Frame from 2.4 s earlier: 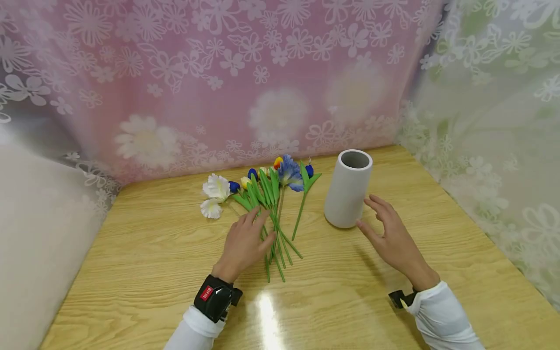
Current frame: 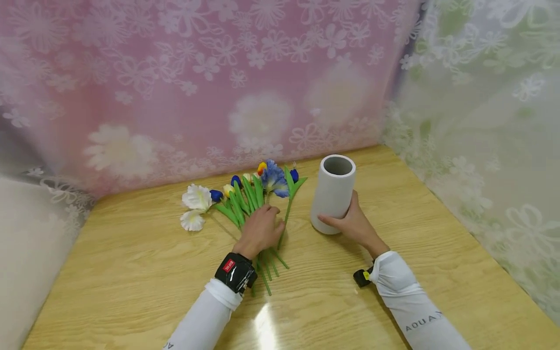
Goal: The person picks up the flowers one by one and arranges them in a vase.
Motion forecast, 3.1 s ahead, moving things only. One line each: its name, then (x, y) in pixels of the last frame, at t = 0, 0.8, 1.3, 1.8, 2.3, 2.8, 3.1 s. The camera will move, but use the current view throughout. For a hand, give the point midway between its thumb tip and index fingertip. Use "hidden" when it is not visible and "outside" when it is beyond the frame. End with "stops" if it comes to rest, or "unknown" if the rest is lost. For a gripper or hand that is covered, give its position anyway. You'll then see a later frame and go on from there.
blue tulip with plastic tip: (291, 194) (293, 194) (299, 192) (296, 160) (260, 127) (268, 97) (289, 92)
left hand: (286, 217) (293, 221) (288, 217) (287, 191) (287, 158) (306, 135) (324, 133)

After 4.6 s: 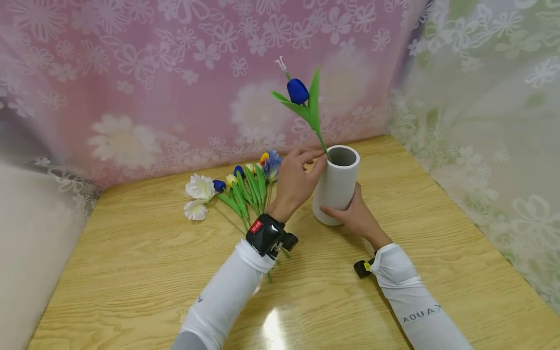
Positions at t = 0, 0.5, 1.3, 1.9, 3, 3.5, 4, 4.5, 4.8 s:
pale yellow tulip: hidden hidden (255, 197) (255, 193) (233, 109) (285, 73) (318, 97) (318, 113) (320, 146)
left hand: (329, 156) (272, 188) (259, 216) (259, 202) (259, 141) (306, 107) (325, 131) (327, 147) (317, 166)

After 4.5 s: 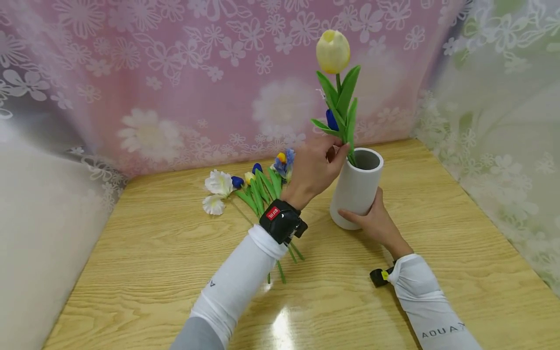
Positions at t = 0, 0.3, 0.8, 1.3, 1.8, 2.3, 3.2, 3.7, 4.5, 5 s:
pale yellow tulip: (342, 113) (341, 147) stops
blue tulip: (268, 193) (268, 193) (268, 193) (268, 193) (268, 193) (264, 198) (240, 168) (229, 143) (233, 118) (280, 99)
left hand: (350, 149) (339, 169) (300, 203) (271, 218) (275, 218) (275, 214) (257, 187) (254, 170) (287, 151) (321, 135)

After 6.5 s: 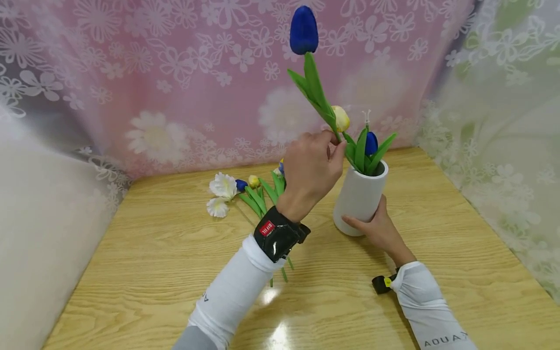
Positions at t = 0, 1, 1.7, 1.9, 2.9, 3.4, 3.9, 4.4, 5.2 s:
blue tulip: (325, 110) (330, 138) stops
cream white tulip: (279, 196) (279, 196) (279, 196) (279, 196) (263, 184) (241, 151) (232, 116) (264, 97) (303, 103)
left hand: (344, 146) (337, 198) (278, 215) (279, 219) (271, 204) (259, 178) (269, 152) (305, 134) (329, 129)

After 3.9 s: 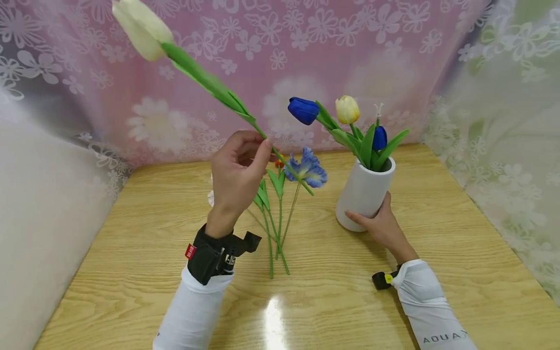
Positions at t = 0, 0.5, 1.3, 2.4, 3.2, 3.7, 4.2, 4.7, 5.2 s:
cream white tulip: (236, 106) (271, 86) (311, 95) (339, 125) (336, 137) stops
blue iris: (301, 179) (301, 179) (301, 179) (301, 179) (301, 179) (301, 179) (299, 172) (275, 143) (239, 117)
left hand: (274, 144) (312, 127) (337, 122) (363, 158) (311, 203) (296, 205) (296, 203) (289, 182) (283, 161)

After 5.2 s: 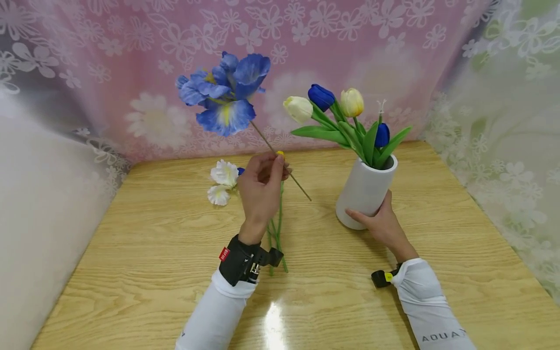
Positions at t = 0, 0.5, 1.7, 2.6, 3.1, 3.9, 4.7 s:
blue iris: (243, 113) (221, 100) (337, 69) (343, 100) (356, 101) (351, 110) (351, 110)
left hand: (285, 159) (288, 153) (360, 128) (361, 149) (364, 151) (285, 191) (283, 204)

